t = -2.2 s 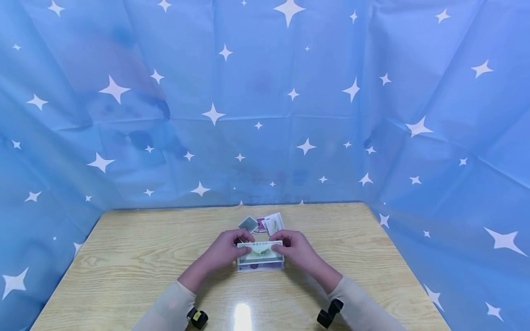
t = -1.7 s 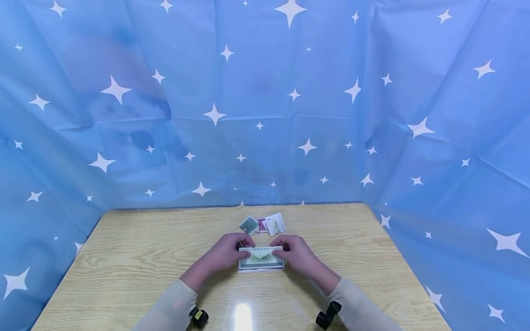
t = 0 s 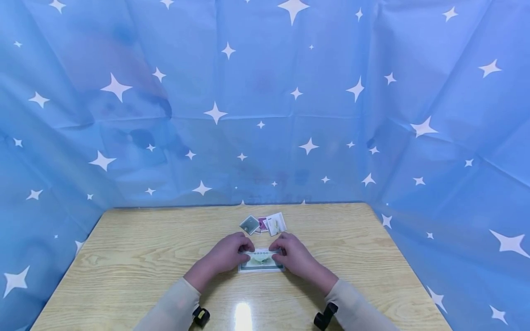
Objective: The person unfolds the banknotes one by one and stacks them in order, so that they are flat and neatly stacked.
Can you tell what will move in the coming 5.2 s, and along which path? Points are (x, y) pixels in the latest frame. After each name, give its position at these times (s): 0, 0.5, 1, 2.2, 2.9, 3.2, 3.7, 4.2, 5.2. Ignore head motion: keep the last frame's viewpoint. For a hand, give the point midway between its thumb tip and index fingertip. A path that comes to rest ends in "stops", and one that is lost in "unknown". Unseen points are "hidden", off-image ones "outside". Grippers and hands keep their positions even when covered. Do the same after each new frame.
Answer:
white one-yuan banknote: (276, 224) (276, 224) (276, 224) (276, 224) (274, 224) (275, 221) (273, 228) (267, 238) (267, 244)
left hand: (257, 255) (257, 255) (261, 243) (278, 226) (278, 225) (278, 222) (274, 219) (270, 231) (270, 237)
right hand: (277, 255) (277, 254) (286, 242) (285, 230) (288, 225) (290, 221) (288, 225) (281, 232) (279, 235)

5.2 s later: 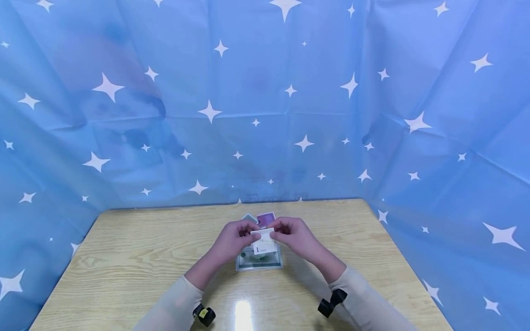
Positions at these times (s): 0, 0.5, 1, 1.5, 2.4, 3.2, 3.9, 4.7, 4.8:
white one-yuan banknote: (264, 242) (262, 243) (261, 243) (260, 243) (267, 246) (262, 245) (259, 247) (258, 254) (259, 255)
left hand: (267, 235) (266, 234) (269, 235) (268, 233) (268, 238) (258, 236) (256, 238) (255, 247) (255, 247)
right hand: (276, 233) (272, 233) (273, 236) (274, 235) (276, 237) (276, 235) (274, 238) (272, 246) (272, 246)

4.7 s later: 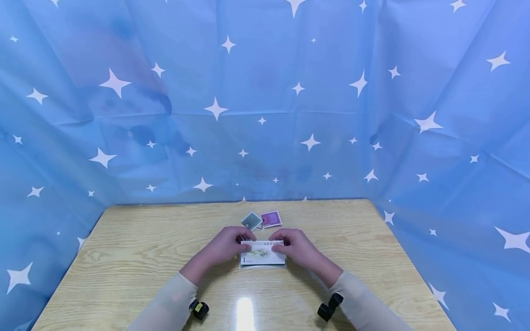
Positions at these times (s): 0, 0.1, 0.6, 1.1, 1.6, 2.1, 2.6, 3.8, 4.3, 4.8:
left hand: (260, 245) (260, 245) (260, 247) (259, 250) (259, 251) (259, 250) (259, 250) (272, 217) stops
right hand: (277, 245) (277, 245) (277, 247) (276, 249) (276, 250) (277, 250) (276, 249) (283, 216) stops

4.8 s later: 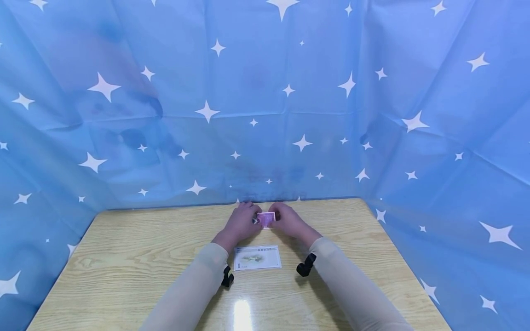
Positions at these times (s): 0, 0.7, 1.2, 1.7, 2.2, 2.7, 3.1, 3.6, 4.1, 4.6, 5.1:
purple banknote: (266, 220) (269, 215) (266, 215) (263, 217) (264, 222) (263, 220) (258, 218) (257, 222) (259, 224) stops

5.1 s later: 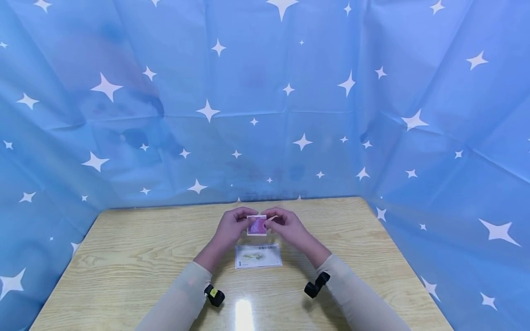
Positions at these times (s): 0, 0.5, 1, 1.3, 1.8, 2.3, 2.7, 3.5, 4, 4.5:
purple banknote: (257, 225) (257, 226) (261, 227) (262, 229) (262, 230) (260, 229) (259, 232) (259, 248) (258, 254) (258, 255)
left hand: (263, 217) (264, 219) (264, 219) (263, 221) (264, 221) (259, 221) (257, 225) (257, 242) (256, 247) (256, 248)
right hand: (270, 219) (269, 224) (269, 226) (269, 227) (269, 225) (271, 223) (273, 224) (274, 240) (273, 245) (273, 247)

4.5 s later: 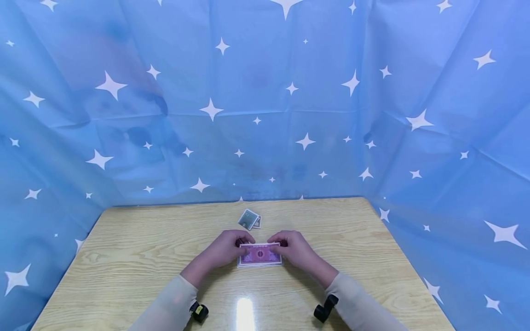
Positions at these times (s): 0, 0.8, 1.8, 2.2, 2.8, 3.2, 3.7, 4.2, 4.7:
left hand: (258, 247) (257, 250) (257, 250) (256, 251) (250, 226) stops
right hand: (275, 247) (274, 249) (275, 249) (274, 248) (269, 225) (262, 216) (256, 218) (257, 221) (261, 219)

